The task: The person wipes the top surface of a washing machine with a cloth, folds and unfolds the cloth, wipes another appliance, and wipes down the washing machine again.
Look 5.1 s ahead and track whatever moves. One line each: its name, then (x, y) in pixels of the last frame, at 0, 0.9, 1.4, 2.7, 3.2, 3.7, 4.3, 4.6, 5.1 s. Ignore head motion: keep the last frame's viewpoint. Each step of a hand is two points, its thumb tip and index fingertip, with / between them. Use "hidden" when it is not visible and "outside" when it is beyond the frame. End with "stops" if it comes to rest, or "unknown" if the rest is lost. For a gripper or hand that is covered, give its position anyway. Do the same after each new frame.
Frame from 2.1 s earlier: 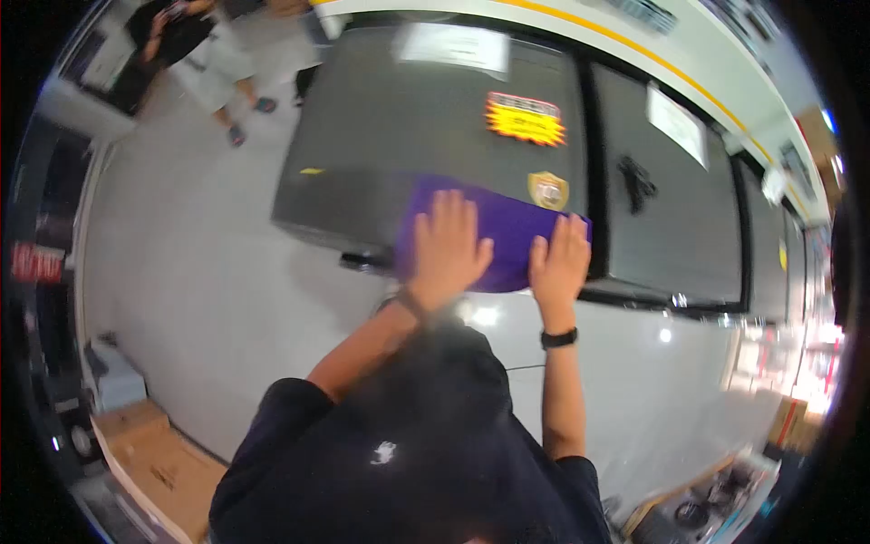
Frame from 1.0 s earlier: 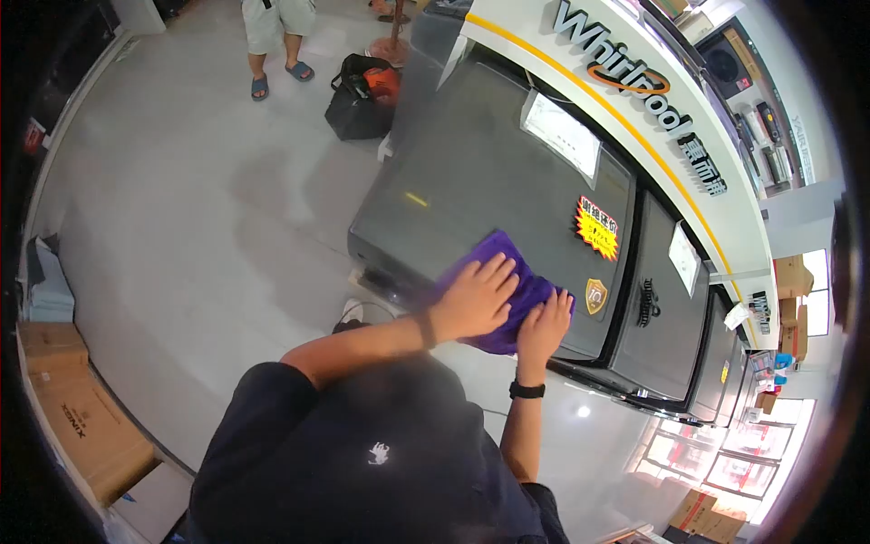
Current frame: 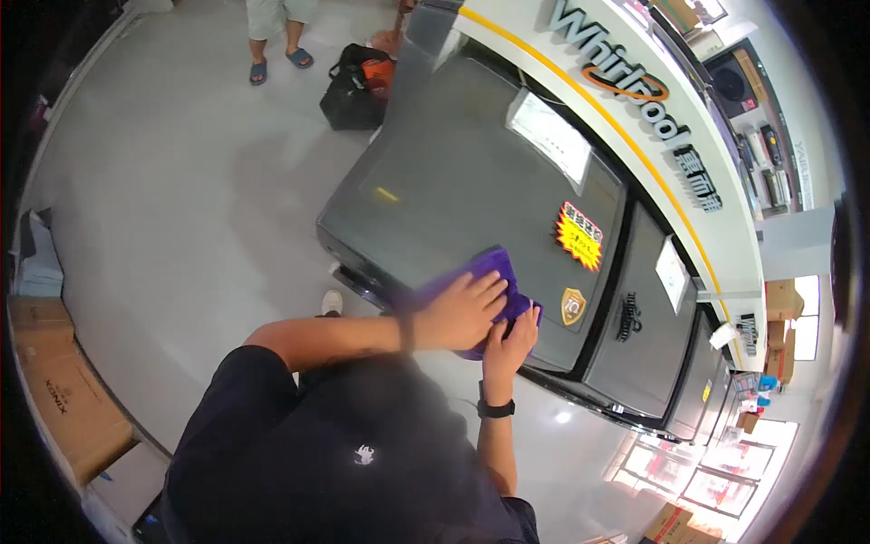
purple cloth: (476, 299) (491, 303) (429, 274) (484, 296) (417, 263) (446, 281) (455, 283) (448, 280) (477, 300)
left hand: (487, 324)/(500, 297) (475, 321)/(492, 290) (437, 276)/(443, 243) (472, 307)/(483, 273) (431, 271)/(436, 237) (433, 271)/(442, 247) (444, 282)/(447, 246) (430, 277)/(439, 246) (462, 287)/(466, 251)
right hand: (501, 320)/(524, 303) (507, 327)/(540, 314) (459, 298)/(474, 276) (511, 317)/(537, 305) (447, 289)/(458, 268) (472, 287)/(492, 272) (499, 304)/(512, 289) (466, 280)/(492, 268) (508, 309)/(530, 298)

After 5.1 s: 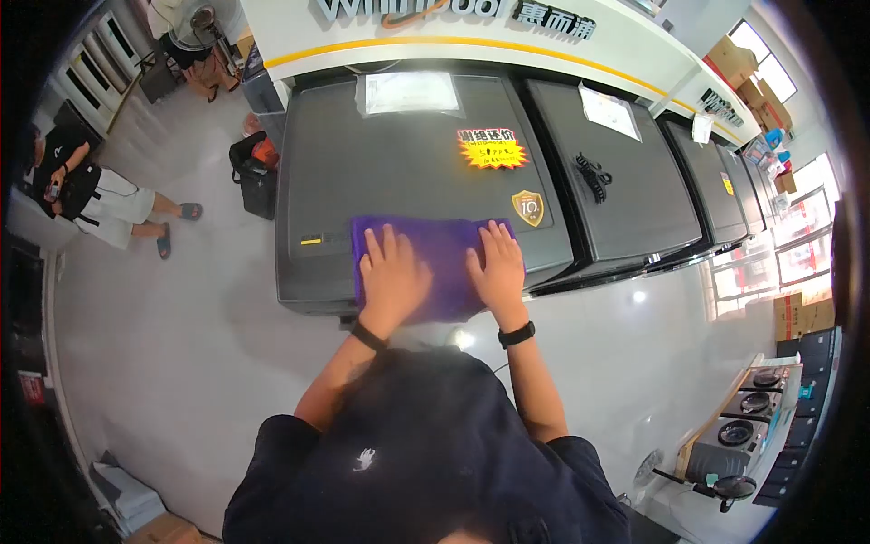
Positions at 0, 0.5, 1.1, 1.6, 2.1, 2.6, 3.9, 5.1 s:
purple cloth: (438, 267) (372, 277) (423, 273) (397, 274) (353, 286) (443, 266) (413, 273) (449, 276)
left hand: (417, 265)/(398, 236) (345, 276)/(333, 251) (406, 288)/(405, 257) (397, 280)/(385, 247) (344, 293)/(326, 264) (428, 285)/(416, 256) (380, 274)/(366, 245) (431, 278)/(431, 254)
right hand: (470, 254)/(482, 231) (390, 272)/(396, 247) (440, 264)/(452, 236) (424, 278)/(430, 252) (372, 294)/(373, 267) (481, 255)/(495, 227) (454, 265)/(460, 240) (478, 272)/(479, 250)

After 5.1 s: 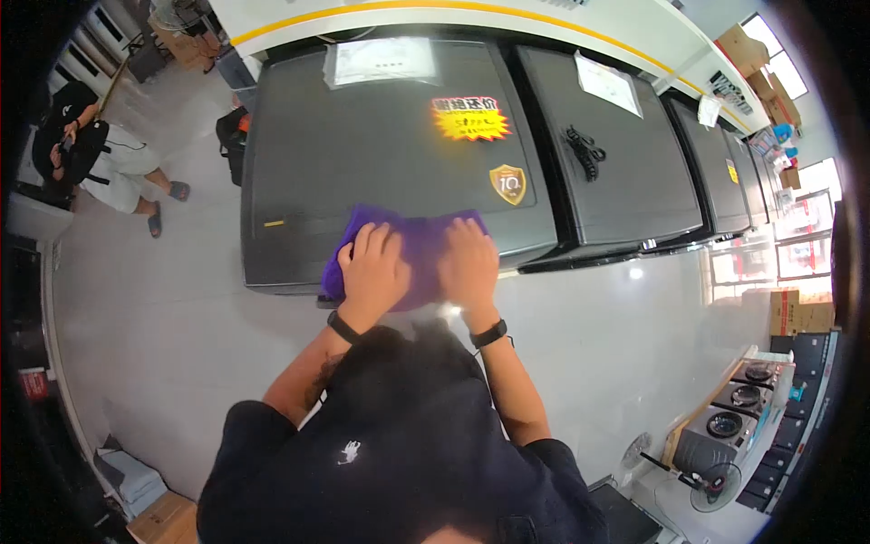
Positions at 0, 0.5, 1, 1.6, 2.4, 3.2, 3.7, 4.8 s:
purple cloth: (416, 258) (453, 261) (501, 244) (506, 248) (502, 242) (497, 243) (443, 253) (256, 396)
left hand: (396, 260)/(396, 235) (444, 277)/(451, 252) (502, 267)/(507, 231) (535, 260)/(546, 223) (502, 265)/(508, 226) (476, 257)/(479, 224) (427, 266)/(417, 231) (263, 413)/(261, 407)
right hand: (449, 254)/(451, 230) (480, 270)/(487, 242) (533, 241)/(536, 213) (534, 245)/(516, 242) (550, 243)/(533, 234) (558, 253)/(548, 239) (481, 259)/(500, 227) (257, 389)/(250, 381)

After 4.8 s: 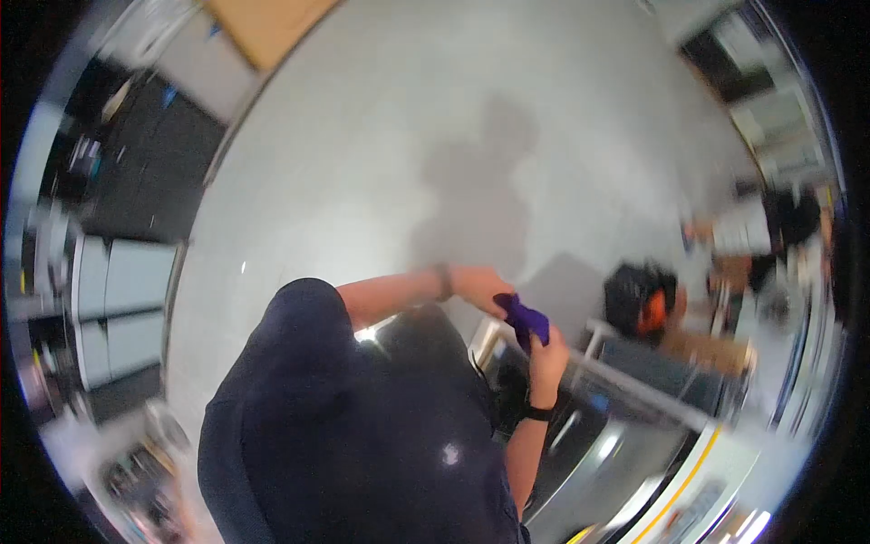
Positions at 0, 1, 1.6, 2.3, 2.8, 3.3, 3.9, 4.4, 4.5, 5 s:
purple cloth: (523, 321) (378, 178) (276, 112) (198, 79) (155, 61) (137, 49) (144, 53) (151, 55) (153, 54) (172, 33)
left hand: (502, 313)/(504, 304) (343, 189)/(338, 193) (235, 128)/(235, 137) (170, 120)/(172, 112) (133, 95)/(134, 90) (124, 73)/(123, 70) (132, 74)/(132, 74) (153, 64)/(146, 67) (156, 61)/(149, 64) (172, 41)/(167, 38)
right hand: (531, 335)/(541, 330) (422, 165)/(419, 162) (302, 90)/(311, 89) (223, 46)/(223, 47) (178, 29)/(177, 31) (169, 17)/(164, 20) (167, 23)/(167, 22) (157, 51)/(154, 48) (160, 48)/(158, 45) (178, 25)/(181, 18)

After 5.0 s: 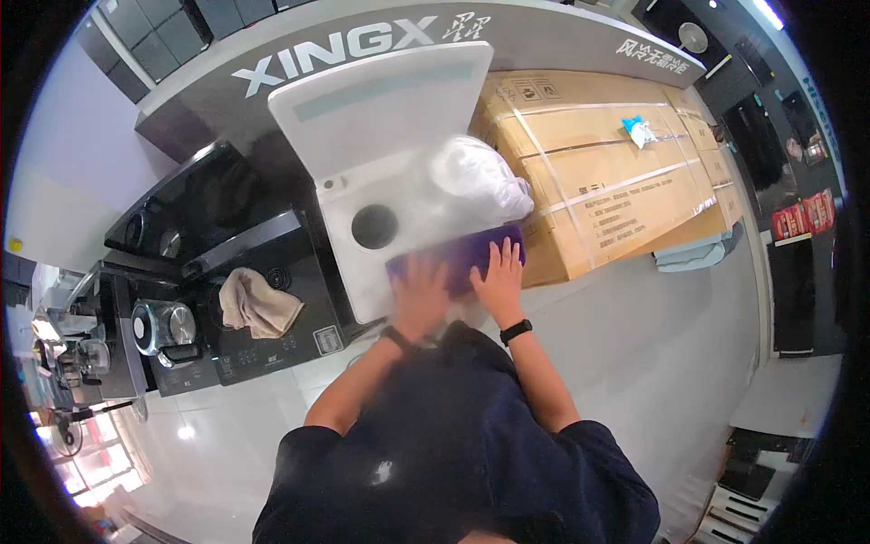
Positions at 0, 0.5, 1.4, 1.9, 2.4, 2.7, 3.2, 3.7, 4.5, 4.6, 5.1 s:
purple cloth: (457, 264) (453, 258) (375, 496) outside outside outside outside outside outside hidden outside
left hand: (444, 294)/(441, 263) (453, 282)/(439, 254) (383, 509)/(386, 507) outside outside outside outside outside outside unknown
right hand: (479, 266)/(494, 246) (477, 256)/(489, 230) (374, 476)/(359, 483) outside outside outside outside outside unknown

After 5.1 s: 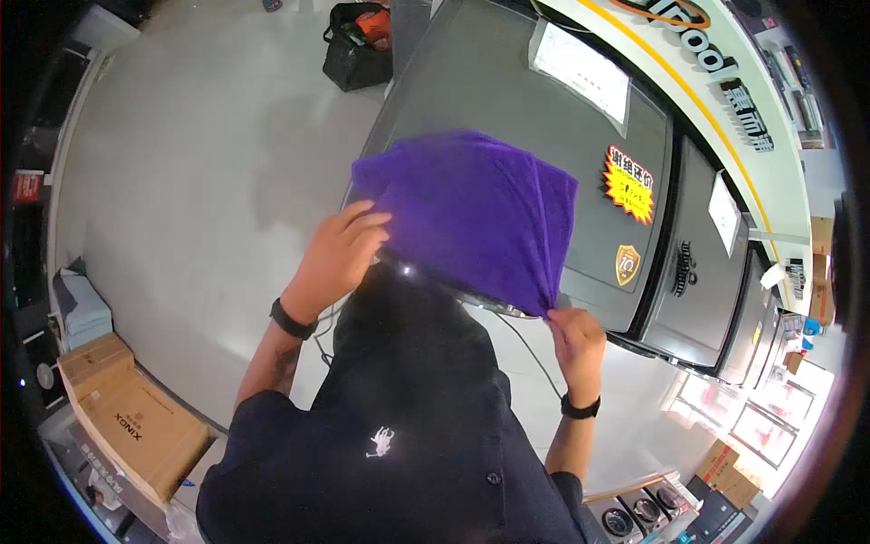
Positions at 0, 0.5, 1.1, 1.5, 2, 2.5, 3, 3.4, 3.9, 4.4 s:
purple cloth: (468, 218) (463, 222) (480, 220) (499, 220) (463, 207) (463, 217) (556, 188) (648, 82) (486, 200) (487, 222)
left hand: (373, 248)/(379, 239) (396, 232)/(395, 200) (392, 217)/(392, 203) (366, 213)/(368, 193) (347, 231)/(339, 194) (346, 208)/(341, 205) (390, 42)/(380, 9) outside (359, 233)/(359, 212) (360, 252)/(355, 247)
right hand: (553, 322)/(555, 317) (523, 317)/(530, 299) (527, 307)/(529, 295) (574, 277)/(580, 266) (526, 259)/(547, 237) (535, 257)/(537, 248) (685, 235)/(718, 197) (761, 236)/(785, 220) (529, 326)/(540, 306) (560, 338)/(567, 324)

